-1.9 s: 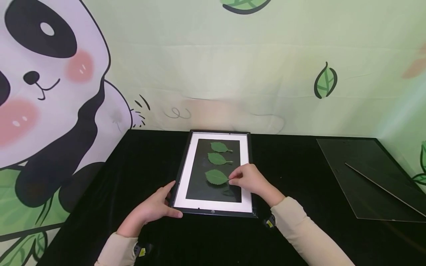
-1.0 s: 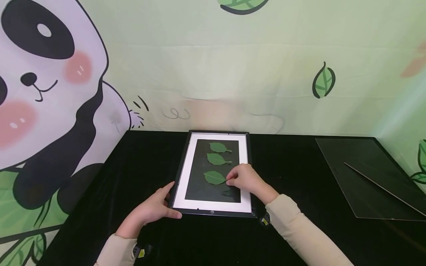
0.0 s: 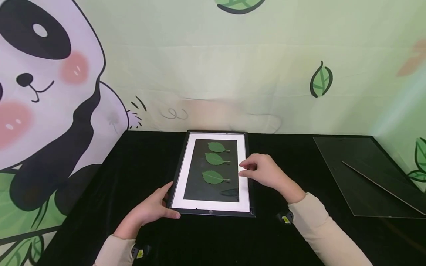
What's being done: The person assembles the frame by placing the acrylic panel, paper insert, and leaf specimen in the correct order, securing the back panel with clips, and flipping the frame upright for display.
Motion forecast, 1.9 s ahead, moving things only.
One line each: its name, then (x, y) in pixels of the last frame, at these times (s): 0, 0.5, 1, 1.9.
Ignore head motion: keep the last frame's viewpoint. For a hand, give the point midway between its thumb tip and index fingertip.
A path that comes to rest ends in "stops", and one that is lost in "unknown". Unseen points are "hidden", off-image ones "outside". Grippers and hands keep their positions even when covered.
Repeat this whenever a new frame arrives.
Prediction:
right hand: (236, 168) (268, 165) (309, 164) (386, 160)

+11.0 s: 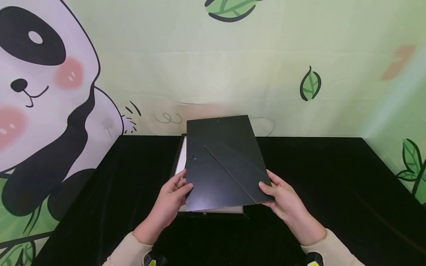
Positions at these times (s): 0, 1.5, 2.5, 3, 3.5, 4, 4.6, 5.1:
black back panel with stand: (223, 161) (209, 158) (208, 162) (207, 163) (208, 166) (208, 167) stops
left hand: (188, 173) (175, 169) (175, 174) (175, 175) (175, 177) stops
right hand: (255, 171) (237, 177) (236, 180) (234, 182) (235, 185) stops

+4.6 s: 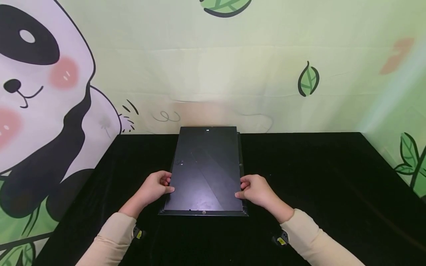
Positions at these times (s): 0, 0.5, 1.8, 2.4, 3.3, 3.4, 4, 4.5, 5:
right hand: (234, 183) (233, 184) (233, 185) (233, 185) (233, 179) (232, 177) (230, 174) (229, 177) (229, 178)

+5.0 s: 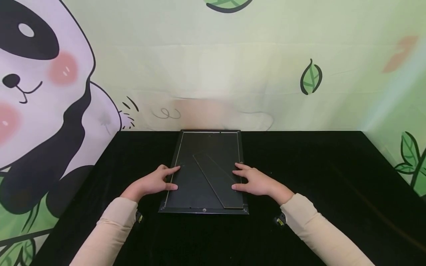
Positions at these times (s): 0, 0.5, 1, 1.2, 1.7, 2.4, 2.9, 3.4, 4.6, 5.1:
black back panel with stand: (208, 169) (207, 169) (208, 169) (208, 169) (216, 171) (231, 178) stops
black picture frame: (208, 171) (208, 171) (208, 170) (208, 170) (216, 173) (231, 179) stops
left hand: (179, 173) (173, 173) (177, 177) (175, 176) (183, 180) (199, 183) (200, 187) (201, 195) stops
right hand: (229, 176) (234, 169) (238, 170) (237, 170) (246, 173) (260, 178) (263, 180) (264, 185) (265, 189) (265, 189)

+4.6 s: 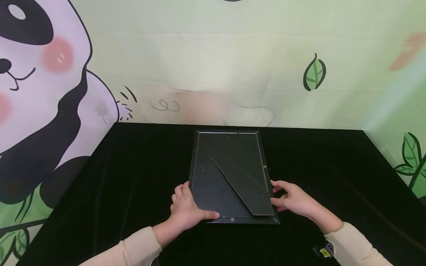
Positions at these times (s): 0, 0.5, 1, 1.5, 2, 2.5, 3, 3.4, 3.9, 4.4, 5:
left hand: (202, 190) (201, 190) (202, 190) (200, 189) (198, 191) (199, 191) (198, 192) (198, 192) (196, 188) (191, 180) (190, 177)

